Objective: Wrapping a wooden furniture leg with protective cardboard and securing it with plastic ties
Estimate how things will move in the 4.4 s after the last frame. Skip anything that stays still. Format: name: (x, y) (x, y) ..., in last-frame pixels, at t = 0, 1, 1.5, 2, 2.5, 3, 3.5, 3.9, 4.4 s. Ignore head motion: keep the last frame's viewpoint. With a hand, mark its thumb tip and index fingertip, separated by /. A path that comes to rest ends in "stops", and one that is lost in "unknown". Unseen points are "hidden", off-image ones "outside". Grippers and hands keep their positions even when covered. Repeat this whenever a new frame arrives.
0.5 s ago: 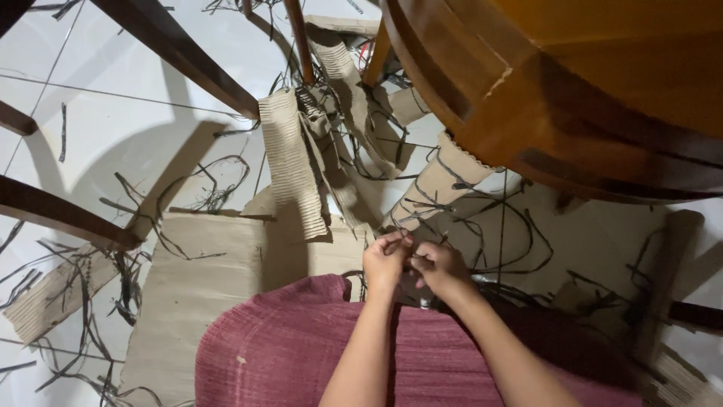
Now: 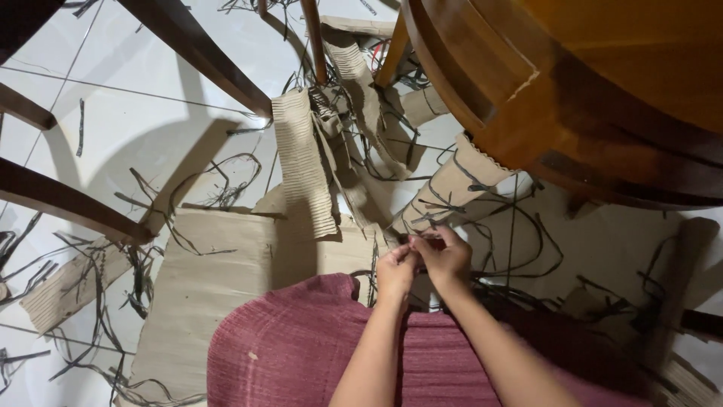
black plastic tie: (411, 243) (416, 250) (410, 244) (415, 229) (428, 237) (418, 259) (423, 253) (414, 237) (417, 235)
left hand: (418, 250)/(417, 244) (407, 250)/(414, 254) (388, 234)/(397, 237) (382, 216)/(392, 224) (407, 243)/(417, 233) (415, 240)/(417, 230) (418, 241)/(416, 231) (412, 241)/(411, 232) (414, 235)/(413, 229)
right hand: (413, 240)/(424, 234) (426, 234)/(429, 255) (422, 243)/(429, 258) (430, 234)/(435, 229) (443, 244)/(450, 241) (431, 265)/(436, 276) (434, 249)/(438, 257) (421, 254)/(422, 242) (419, 236)/(420, 242)

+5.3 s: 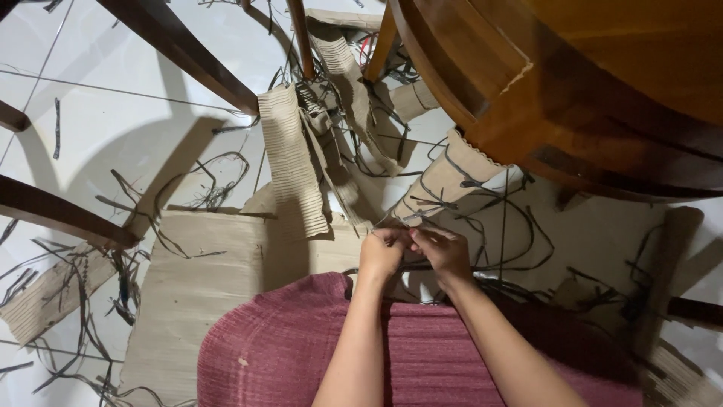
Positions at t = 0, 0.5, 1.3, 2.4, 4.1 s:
black plastic tie: (410, 231) (410, 231) (412, 230) (407, 231) (444, 239)
left hand: (407, 237)/(410, 234) (407, 236)/(410, 238) (407, 237)/(411, 234) (396, 253)/(392, 248) (395, 267)/(400, 264)
right hand: (410, 229)/(412, 231) (414, 231)/(419, 234) (415, 231)/(426, 228) (470, 220)/(468, 235) (565, 223)/(586, 222)

